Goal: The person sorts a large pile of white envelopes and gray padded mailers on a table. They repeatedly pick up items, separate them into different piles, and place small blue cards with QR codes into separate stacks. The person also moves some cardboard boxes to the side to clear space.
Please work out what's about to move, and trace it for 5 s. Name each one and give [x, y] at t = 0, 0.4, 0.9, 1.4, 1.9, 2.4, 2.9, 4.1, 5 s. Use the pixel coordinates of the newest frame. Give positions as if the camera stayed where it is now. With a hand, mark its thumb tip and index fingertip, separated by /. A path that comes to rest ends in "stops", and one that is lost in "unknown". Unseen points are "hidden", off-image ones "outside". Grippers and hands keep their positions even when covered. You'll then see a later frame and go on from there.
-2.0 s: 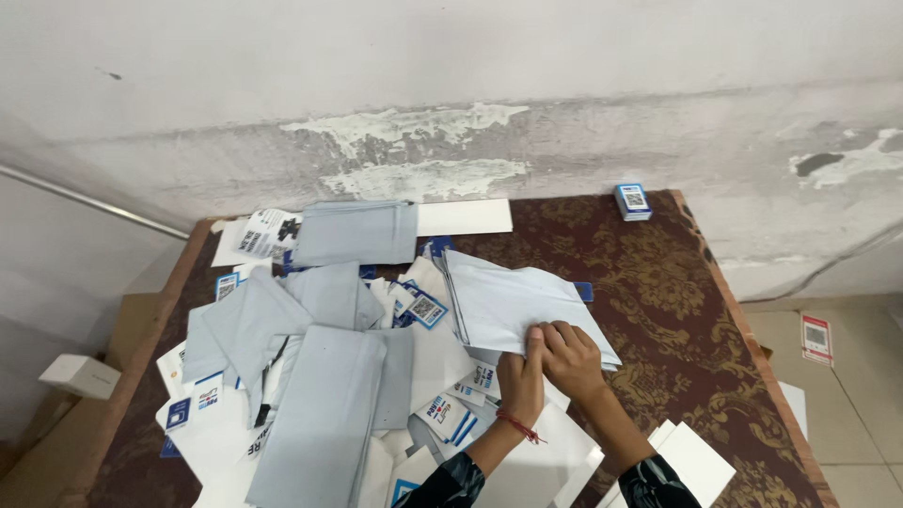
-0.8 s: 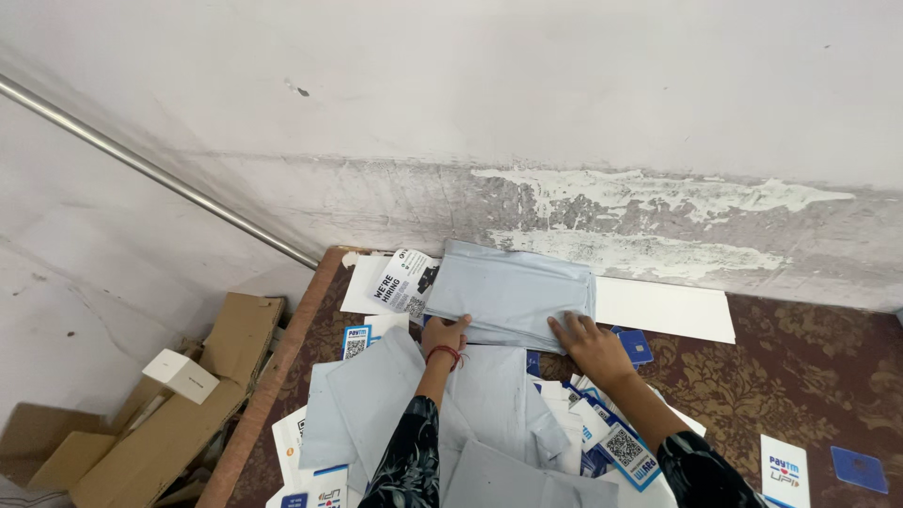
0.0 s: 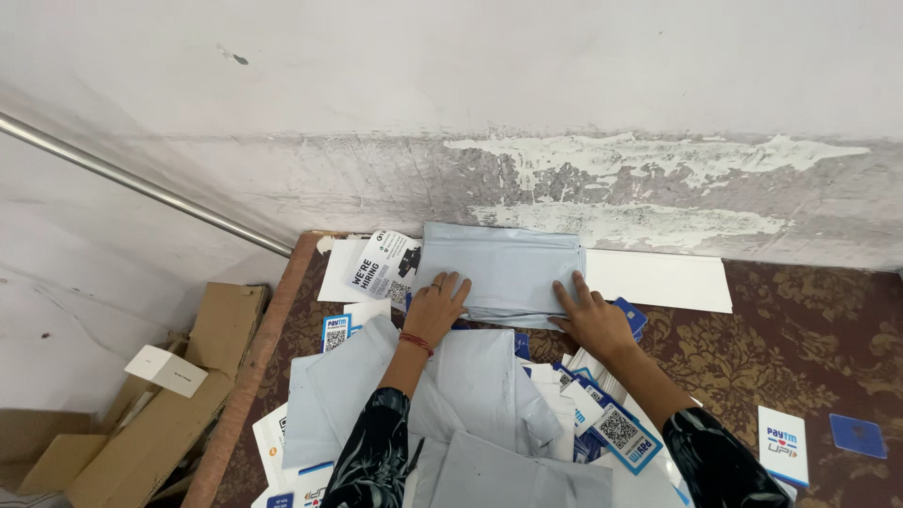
bundle of gray mailers: [508, 477] [508, 477] [508, 477] outside [482, 507] outside [572, 505] outside [617, 492]
left hand: [464, 310]/[464, 282] [473, 303]/[460, 280] [518, 463]/[484, 414] [508, 460]/[482, 416] [365, 463]/[381, 448] [432, 444]/[466, 422] [498, 470]/[491, 430] [535, 486]/[533, 446] outside
right hand: [551, 327]/[558, 283] [573, 332]/[600, 293] [653, 490]/[678, 455] outside/[612, 488] [649, 503]/[640, 485] outside outside/[645, 499] outside outside

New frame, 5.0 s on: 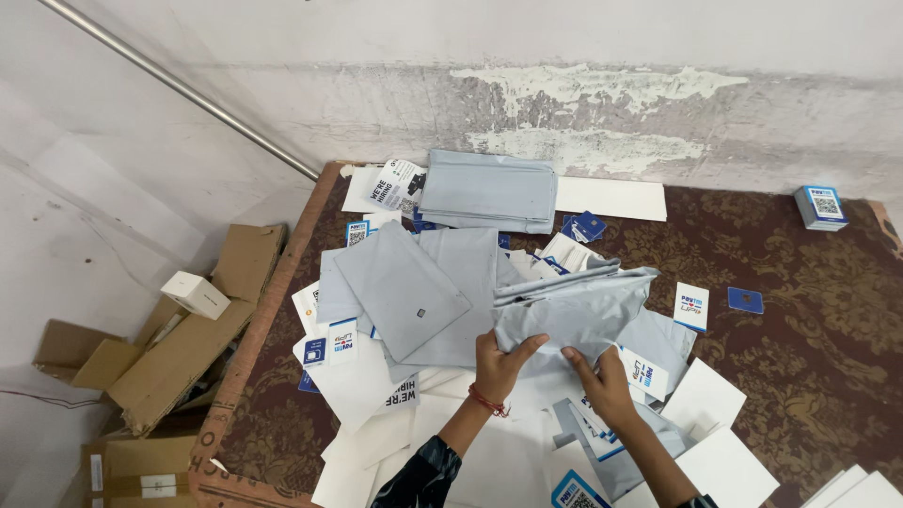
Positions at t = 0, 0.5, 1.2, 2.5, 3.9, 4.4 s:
bundle of gray mailers: [567, 310] [534, 258] [492, 177] stops
bundle of gray mailers: hidden hidden [470, 326] [470, 326] [587, 299] [607, 298]
left hand: [545, 338]/[539, 331] [519, 296]/[509, 283] [493, 202]/[484, 214] [501, 279]/[499, 238] [528, 235]/[535, 226] [551, 299]/[551, 284]
right hand: [565, 351]/[580, 360] [597, 276]/[637, 254] [596, 294]/[618, 277] [582, 346]/[593, 329] [625, 356]/[624, 351] [652, 358]/[653, 355]

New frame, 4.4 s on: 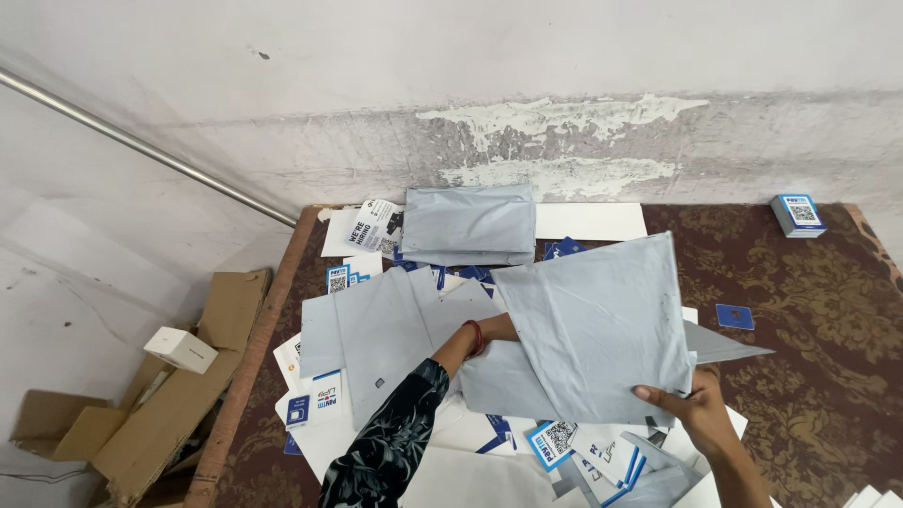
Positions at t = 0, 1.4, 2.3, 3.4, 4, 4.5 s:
bundle of gray mailers: [595, 329] [628, 291] [567, 306] [545, 295] [463, 220] [473, 220]
bundle of gray mailers: [384, 339] [384, 339] [384, 339] [384, 339] [384, 339] [435, 328]
left hand: [538, 335]/[538, 319] [518, 308]/[526, 303] [494, 321]/[509, 323] [508, 306]/[514, 301] [458, 244]/[446, 242] [444, 285]/[428, 281]
right hand: [642, 395]/[642, 392] [690, 343]/[703, 328] [649, 348]/[625, 326] [614, 355]/[584, 324] [572, 341]/[574, 311] [567, 363]/[568, 336]

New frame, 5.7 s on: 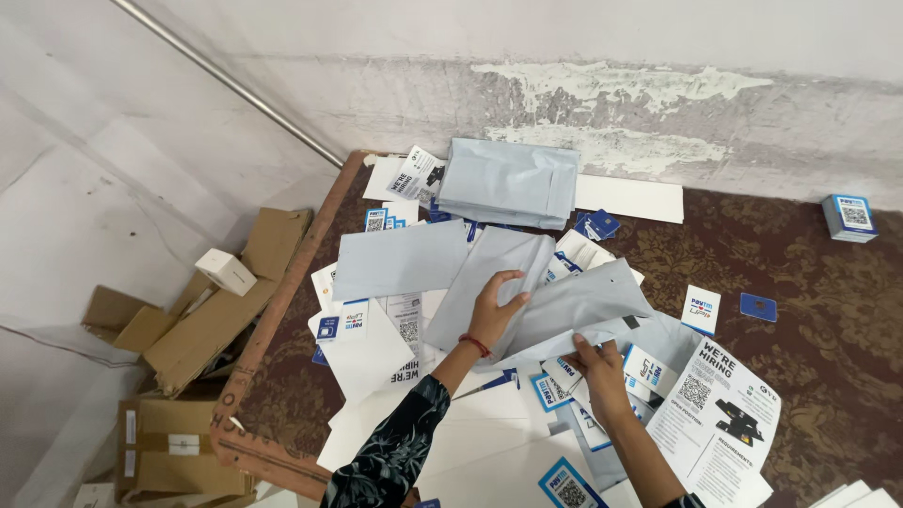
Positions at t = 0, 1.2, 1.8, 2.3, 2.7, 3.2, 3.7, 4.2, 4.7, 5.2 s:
bundle of gray mailers: [543, 303] [461, 301] [437, 271] [409, 209] [447, 124] [441, 114] [441, 114] [441, 114] hidden hidden
single gray mailer: [399, 260] [399, 260] [399, 260] [399, 260] [399, 260] [399, 260] [399, 244] [517, 193] [505, 168] [505, 175]
left hand: [528, 297]/[520, 276] [458, 294]/[458, 299] [469, 287]/[476, 291] [437, 246]/[445, 245] [454, 187]/[452, 192] [453, 229]/[441, 204] [435, 226]/[429, 214] [436, 196]/[420, 187] [455, 208]/[437, 172] [454, 210]/[434, 185]
right hand: [578, 337]/[577, 344] [519, 286]/[529, 283] [487, 314]/[516, 286] [494, 298]/[477, 275] [557, 207]/[536, 190] [535, 225]/[539, 199] [458, 269]/[478, 257] [564, 222]/[569, 222] [546, 202]/[567, 219] [540, 211]/[580, 200]

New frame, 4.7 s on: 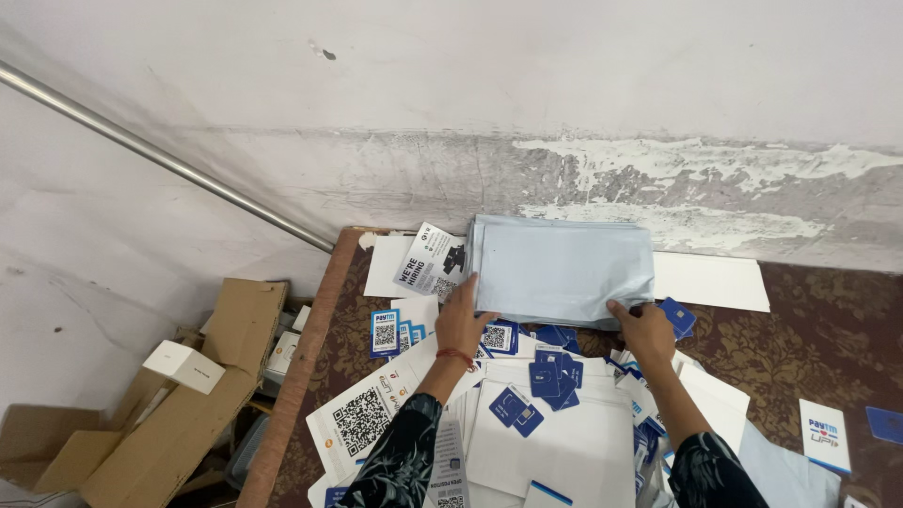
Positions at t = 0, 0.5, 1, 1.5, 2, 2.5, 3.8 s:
bunch of hiring flyers: hidden hidden [578, 487] outside outside outside outside
left hand: [498, 315]/[473, 273] [494, 315]/[466, 283] [530, 470]/[517, 439] outside/[545, 499] outside outside/[412, 502] [627, 471]/[662, 474]
right hand: [610, 304]/[633, 320] [613, 324]/[654, 303] [612, 434]/[631, 423] outside outside outside outside

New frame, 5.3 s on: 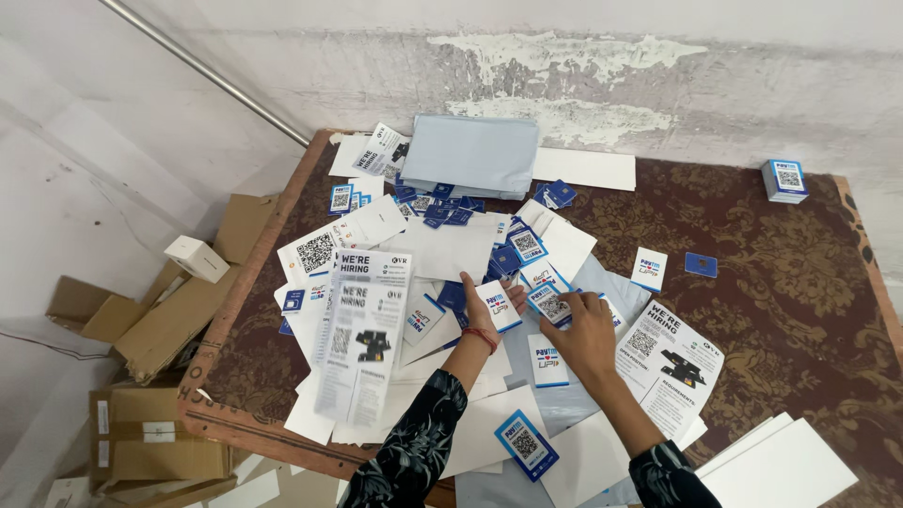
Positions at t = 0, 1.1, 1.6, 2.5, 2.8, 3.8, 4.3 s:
bunch of Paytm QR cards: [497, 306] [510, 302] [511, 310] [514, 306] [514, 315] stops
left hand: [459, 276]/[508, 283] [471, 273]/[514, 282] [472, 272]/[519, 284] [475, 274]/[523, 284] [479, 273]/[526, 285] [479, 272]/[532, 295] [482, 275]/[534, 298]
right hand: [544, 321]/[561, 300] [553, 341]/[585, 315] [531, 306]/[533, 293] [502, 316]/[531, 298] [510, 352]/[520, 276] [535, 284]/[565, 247] [539, 305]/[569, 285]

